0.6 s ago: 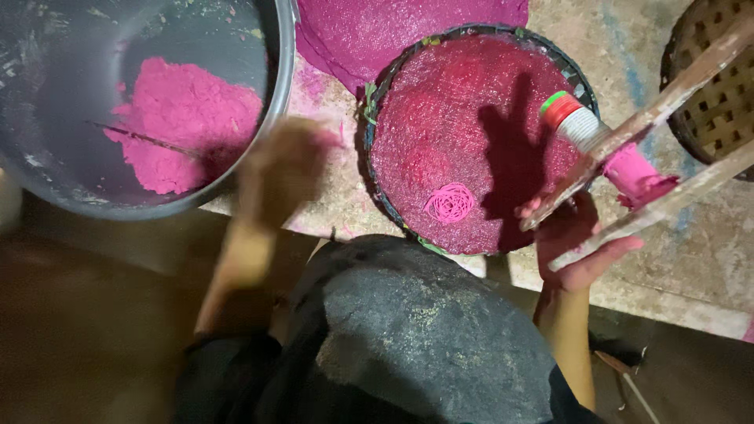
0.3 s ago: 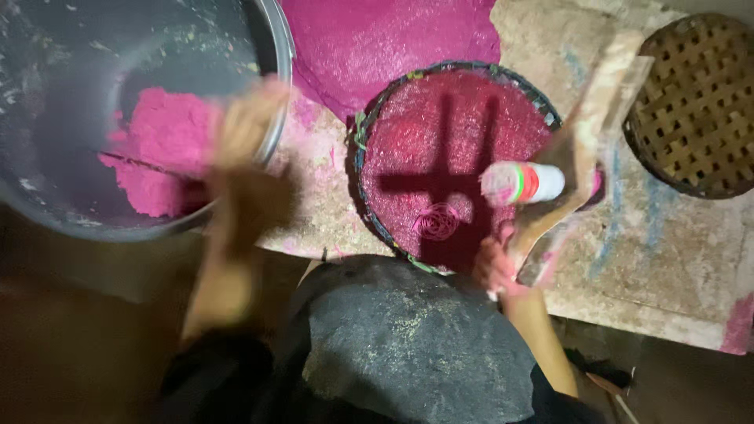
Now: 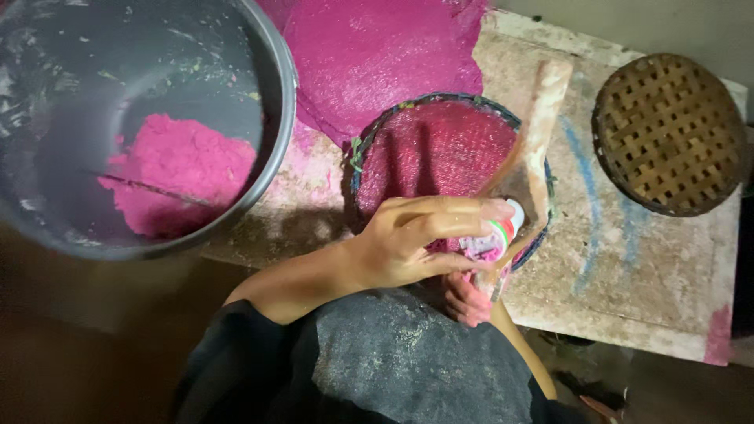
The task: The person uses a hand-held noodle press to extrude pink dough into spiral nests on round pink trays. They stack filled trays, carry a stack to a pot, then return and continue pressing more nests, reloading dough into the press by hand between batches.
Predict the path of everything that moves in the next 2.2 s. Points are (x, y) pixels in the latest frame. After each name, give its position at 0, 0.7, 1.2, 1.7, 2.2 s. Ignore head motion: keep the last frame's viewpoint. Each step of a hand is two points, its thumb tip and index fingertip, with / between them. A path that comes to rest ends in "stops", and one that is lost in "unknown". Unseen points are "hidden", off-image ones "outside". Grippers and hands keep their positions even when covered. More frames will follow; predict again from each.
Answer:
wooden hand-held noodle press: (518, 200) (512, 202) (482, 200) (484, 198) (471, 195)
left hand: (482, 269)/(486, 223) (490, 272)/(485, 249) (469, 113)/(467, 59) (504, 115)/(493, 61) (374, 97)/(445, 79)
right hand: (482, 258)/(465, 292) (488, 258)/(457, 302) (502, 237)/(452, 274) (484, 234)/(432, 282) (568, 211)/(499, 223)

